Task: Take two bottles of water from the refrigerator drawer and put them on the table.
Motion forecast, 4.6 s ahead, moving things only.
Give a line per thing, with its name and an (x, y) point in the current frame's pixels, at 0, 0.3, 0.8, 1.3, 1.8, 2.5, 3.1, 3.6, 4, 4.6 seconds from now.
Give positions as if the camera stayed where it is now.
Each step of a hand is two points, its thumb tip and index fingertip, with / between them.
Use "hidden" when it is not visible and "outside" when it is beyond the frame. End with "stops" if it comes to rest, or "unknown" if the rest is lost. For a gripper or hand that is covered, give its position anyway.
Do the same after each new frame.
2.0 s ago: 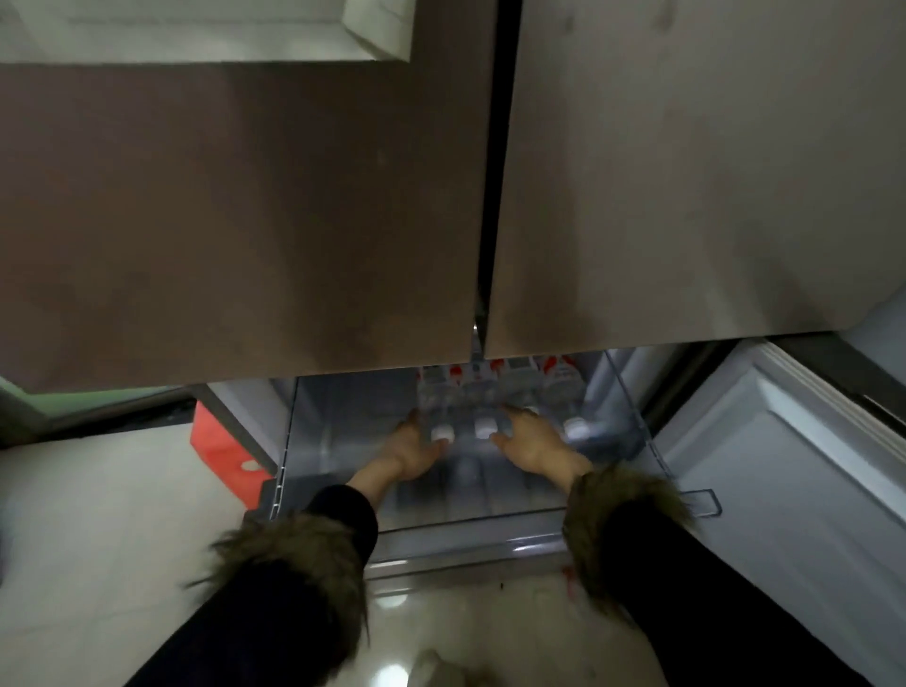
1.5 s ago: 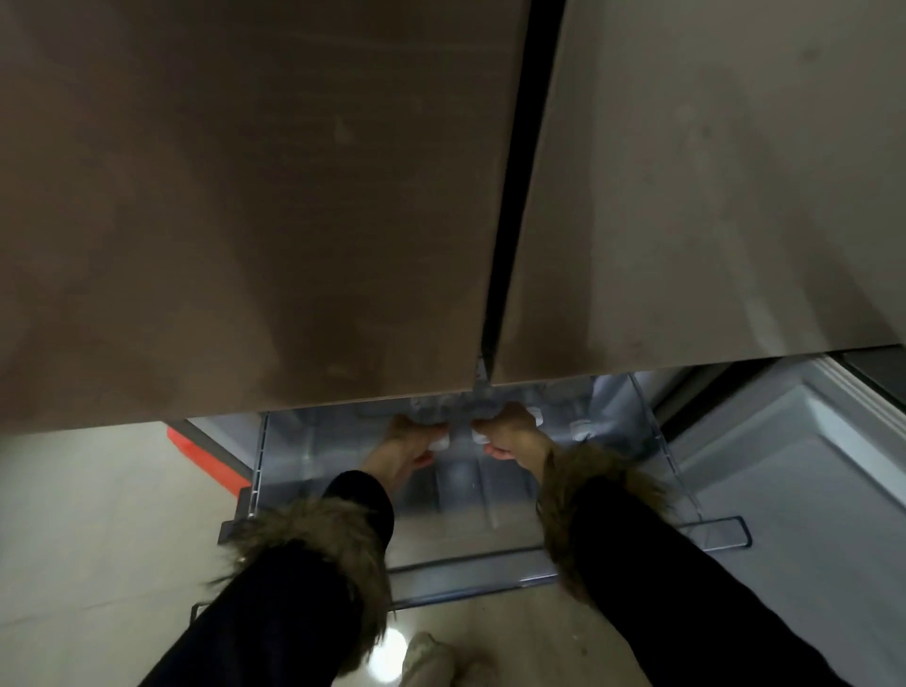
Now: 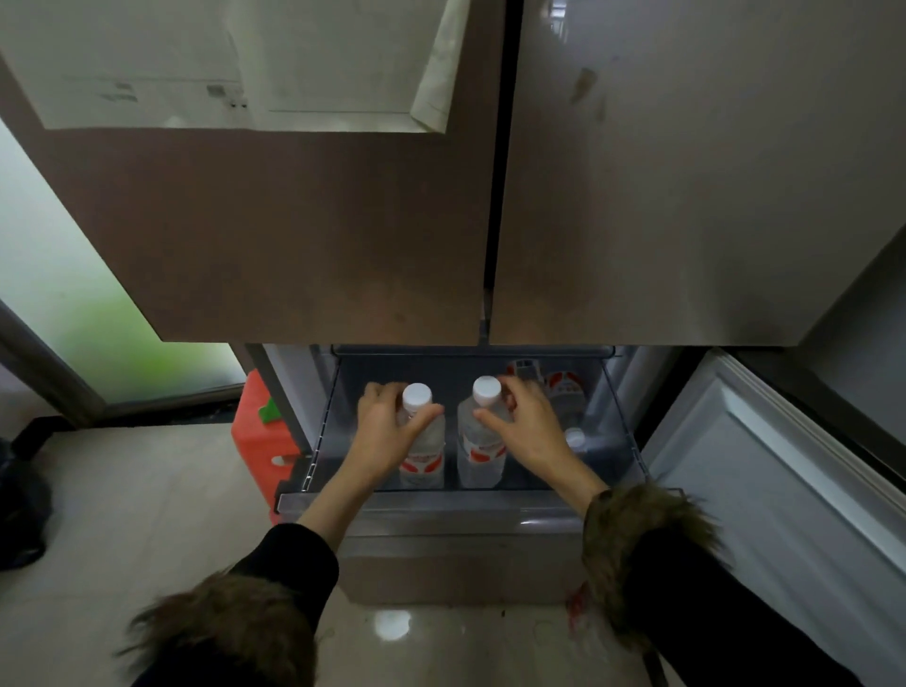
clear water bottle with white cap: (420, 439) (419, 443) (416, 437) (334, 414) outside hidden hidden hidden hidden hidden
clear water bottle with white cap: (483, 435) (483, 436) (472, 434) (432, 397) outside hidden hidden hidden hidden hidden
left hand: (438, 405)/(417, 389) (438, 451)/(418, 402) (424, 451)/(407, 395) (361, 440)/(310, 366) outside unknown
right hand: (472, 410)/(487, 382) (474, 451)/(481, 393) (450, 446)/(471, 401) (402, 426)/(432, 343) outside unknown

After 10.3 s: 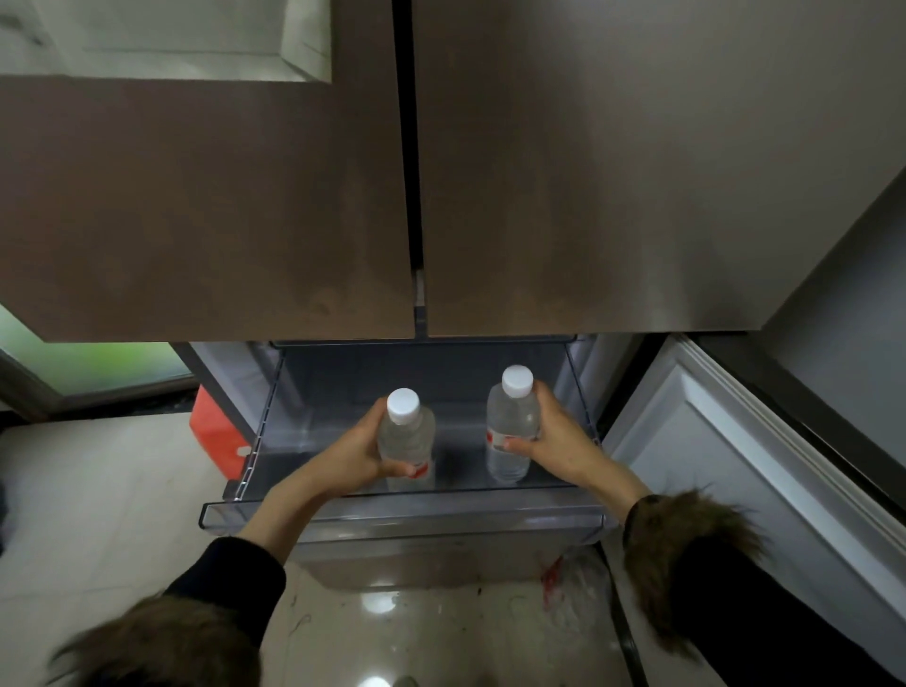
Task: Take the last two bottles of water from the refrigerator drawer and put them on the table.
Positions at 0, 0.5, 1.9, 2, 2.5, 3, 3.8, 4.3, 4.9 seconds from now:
clear water bottle with white cap: (511, 426) (488, 429) hidden hidden hidden hidden hidden hidden hidden
right hand: (492, 443)/(510, 378) (464, 450)/(491, 395) unknown

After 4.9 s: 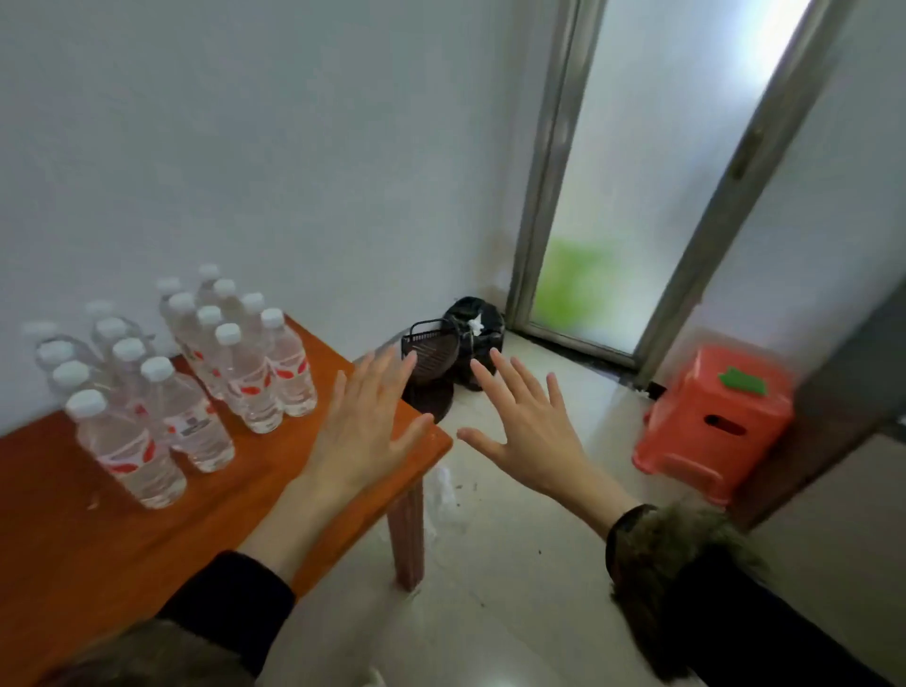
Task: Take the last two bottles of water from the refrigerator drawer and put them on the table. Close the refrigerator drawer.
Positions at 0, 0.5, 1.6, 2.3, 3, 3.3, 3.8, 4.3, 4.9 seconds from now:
left hand: (433, 407)/(409, 344) outside outside outside outside outside outside outside outside
right hand: (457, 424)/(473, 353) outside outside outside outside outside outside outside unknown

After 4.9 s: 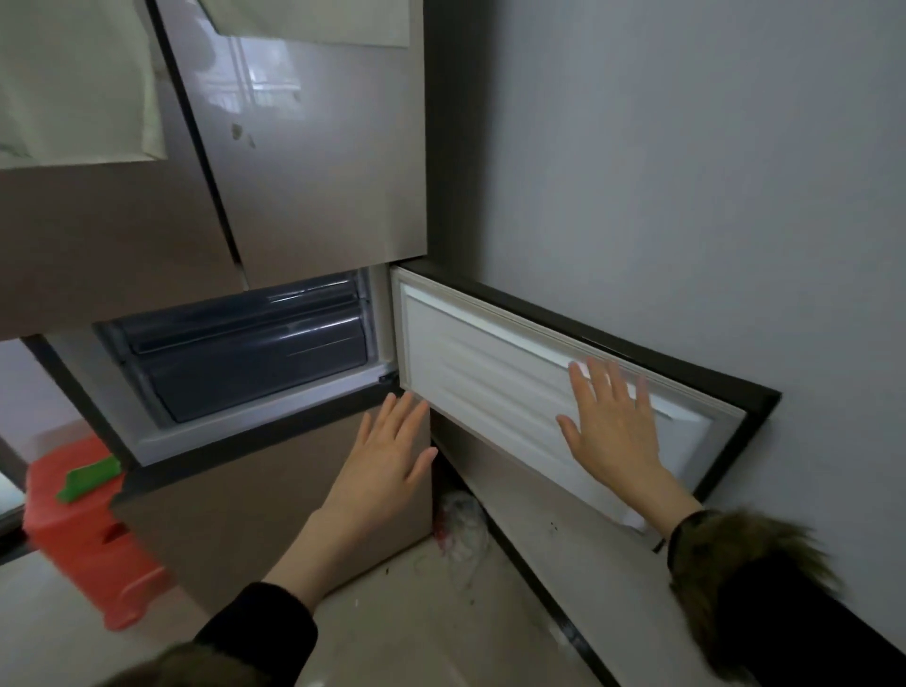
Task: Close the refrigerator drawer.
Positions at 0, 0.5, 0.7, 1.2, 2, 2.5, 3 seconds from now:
refrigerator compartment door with white lining: (552, 397) (525, 401) (513, 407) (458, 453) (341, 393) (329, 392) (335, 384)
left hand: (434, 442)/(425, 392) (551, 454)/(541, 398) (554, 459)/(551, 404) (504, 497)/(500, 444) (119, 495)/(105, 425) outside/(28, 348) (15, 376)/(3, 300)
right hand: (557, 411)/(576, 360) (671, 407)/(671, 369) (675, 412)/(649, 388) (531, 440)/(500, 416) (202, 441)/(175, 386) (134, 370)/(122, 337) (144, 351)/(90, 280)

